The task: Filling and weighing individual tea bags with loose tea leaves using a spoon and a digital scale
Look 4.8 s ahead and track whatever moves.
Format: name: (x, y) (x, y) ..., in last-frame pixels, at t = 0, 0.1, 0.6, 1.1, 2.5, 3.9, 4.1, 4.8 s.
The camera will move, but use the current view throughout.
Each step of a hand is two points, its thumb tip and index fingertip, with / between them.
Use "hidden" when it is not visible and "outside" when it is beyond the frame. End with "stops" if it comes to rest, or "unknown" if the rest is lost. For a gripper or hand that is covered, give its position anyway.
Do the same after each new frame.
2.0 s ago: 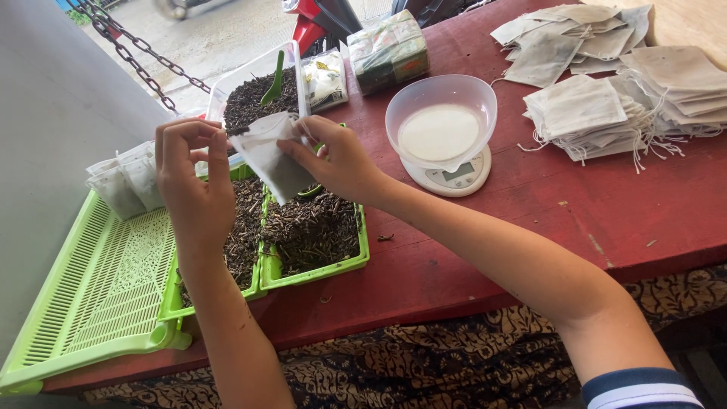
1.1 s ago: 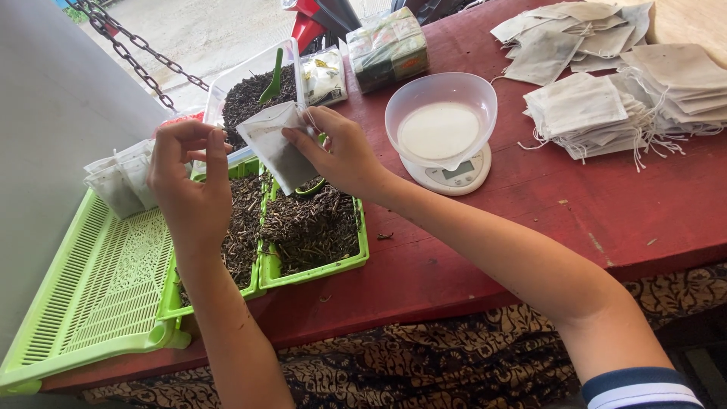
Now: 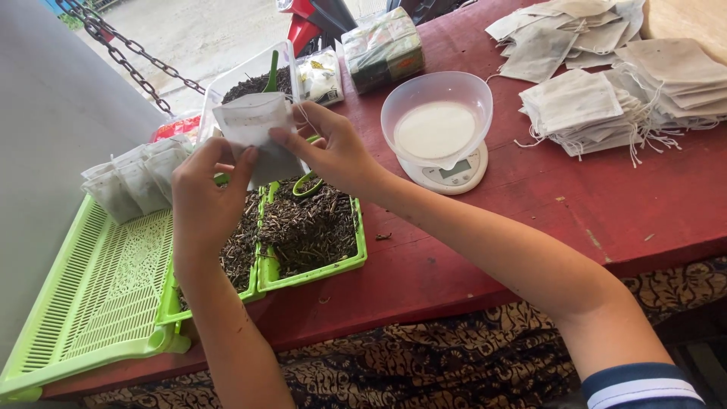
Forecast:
white tea bag filled with leaves: (259, 139) (252, 133) (246, 121) (361, 79) (431, 84) (439, 93) (431, 97) (441, 99)
left hand: (260, 146)/(250, 158) (249, 141)/(241, 154) (270, 150)/(245, 159) (359, 113)/(350, 121) (408, 84)/(399, 67) (424, 82)/(416, 88) (413, 83)/(407, 90) (419, 95)/(412, 98)
right hand: (272, 135)/(275, 127) (270, 145)/(272, 133) (270, 142)/(276, 133) (386, 78)/(394, 75) (518, 112)/(520, 117) (486, 192)/(463, 173) (487, 195)/(463, 175) (486, 183)/(500, 182)

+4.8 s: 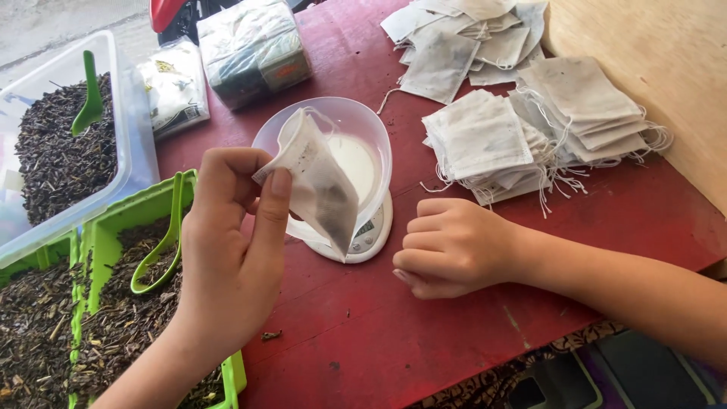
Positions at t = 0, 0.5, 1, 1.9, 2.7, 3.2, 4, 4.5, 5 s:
white tea bag filled with leaves: (316, 182) (323, 174) (337, 178) (305, 122) (299, 119) stops
left hand: (281, 178)/(273, 178) (280, 177)/(273, 184) (290, 161)/(284, 158) (276, 93)/(260, 92) (262, 321)/(263, 255) (302, 322)/(288, 273) (318, 281)/(316, 254) (315, 279)/(288, 238) (330, 280)/(269, 224)
right hand: (395, 269)/(412, 263) (406, 243)/(397, 220) (374, 191)/(376, 165) (323, 94)/(324, 83) (422, 148)/(408, 158) (415, 174)/(399, 175) (377, 214)/(369, 204) (375, 219)/(366, 210) (379, 208)/(375, 201)

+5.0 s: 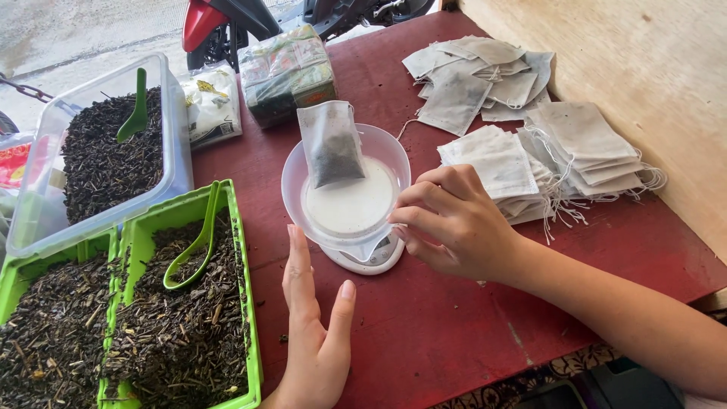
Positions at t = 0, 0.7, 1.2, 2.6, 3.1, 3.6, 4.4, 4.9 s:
white tea bag filled with leaves: (332, 143) (332, 143) (332, 143) (324, 129) (262, 182) (156, 213) (141, 204) (140, 215)
left hand: (348, 288)/(298, 233) (352, 292)/(303, 237) (351, 291)/(298, 237) (347, 298)/(302, 245) (334, 364)/(183, 299) (190, 272)/(193, 233) (152, 231)/(135, 208) (150, 227)/(135, 216)
right hand: (398, 226)/(394, 219) (396, 226)/(399, 214) (388, 174)/(387, 161) (328, 104)/(328, 104) (259, 109)/(258, 114) (189, 177)/(187, 138) (201, 238)/(197, 216) (180, 270)/(186, 197)

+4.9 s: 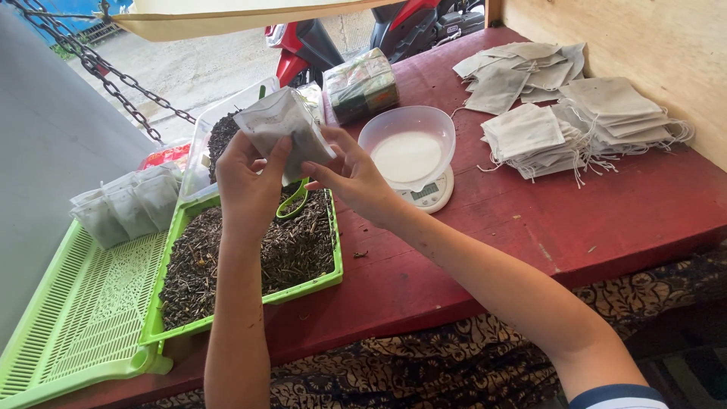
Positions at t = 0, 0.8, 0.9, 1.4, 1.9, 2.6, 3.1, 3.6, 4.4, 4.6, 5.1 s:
white tea bag filled with leaves: (284, 134) (283, 140) (281, 139) (290, 139) (287, 182) (284, 189) (234, 191) (244, 202) (245, 199) (236, 198) (259, 184)
left hand: (290, 138)/(282, 134) (273, 132)/(270, 128) (264, 132)/(265, 128) (240, 130)/(248, 126) (212, 131)/(210, 120) (282, 199)/(272, 177) (215, 197)/(203, 162) (236, 226)/(233, 210) (218, 217)/(214, 211) (200, 204)/(202, 200) (224, 167)/(232, 170)
right hand: (302, 167)/(307, 129) (306, 168)/(311, 134) (305, 168)/(315, 128) (311, 159)/(321, 134) (309, 175)/(305, 152) (305, 177)/(301, 159) (266, 196)/(266, 173) (278, 196)/(277, 173) (283, 193)/(283, 179) (280, 201)/(282, 190) (291, 189)/(283, 182)

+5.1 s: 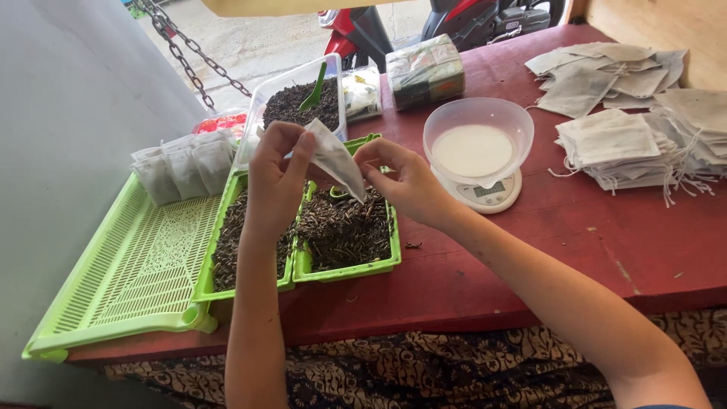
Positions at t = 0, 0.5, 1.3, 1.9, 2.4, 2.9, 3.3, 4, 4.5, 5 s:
white tea bag filled with leaves: (334, 158) (339, 155) (346, 137) (347, 139) (341, 136) (334, 120) (295, 107) (181, 129) (188, 171) (208, 167)
left hand: (304, 136)/(308, 140) (311, 147)/(312, 145) (324, 148)/(317, 144) (327, 151)/(320, 146) (347, 170)/(338, 166) (336, 148)/(328, 148) (298, 135)/(292, 139) (197, 154)/(180, 158) (189, 190)/(183, 189) (208, 189)/(196, 190)
right hand: (360, 168)/(353, 160) (351, 180)/(345, 160) (359, 156)/(351, 153) (360, 159)/(351, 155) (361, 157)/(349, 147) (346, 152)/(353, 147) (304, 142)/(320, 131) (192, 158)/(201, 142) (192, 157)/(202, 159) (222, 151)/(226, 151)

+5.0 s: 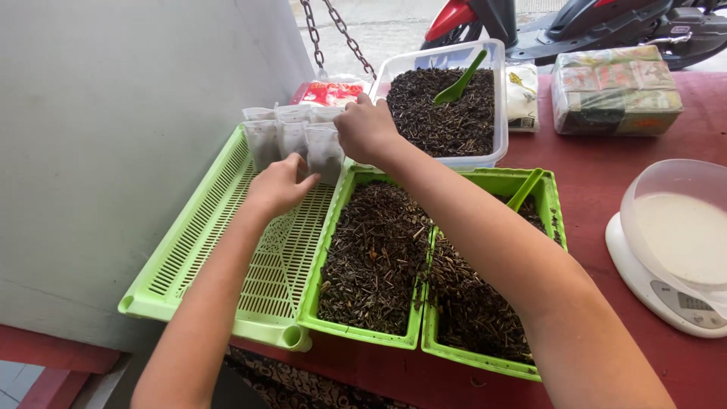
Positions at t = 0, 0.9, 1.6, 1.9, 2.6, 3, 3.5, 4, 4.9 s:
white tea bag filled with leaves: (324, 151) (340, 190) (340, 190) (340, 190) (340, 190) (340, 190) hidden hidden hidden
green plastic spoon: (524, 192) (524, 192) (493, 207) (484, 212) (493, 235) (508, 253) (510, 296) (493, 291) (514, 210)
left hand: (320, 178)/(306, 173) (483, 196)/(474, 181) (676, 225)/(564, 246) (591, 194)/(579, 198) (435, 173)/(452, 192) (389, 173)/(422, 188) (400, 177)/(429, 196) (417, 182)/(436, 202) (438, 255)/(462, 269)
right hand: (340, 134)/(343, 133) (505, 198)/(513, 189) (542, 213)/(545, 214) (505, 193)/(508, 198) (517, 240)/(520, 222) (534, 259)/(522, 253) (535, 303)/(518, 292) (497, 304)/(502, 297) (529, 228)/(520, 209)

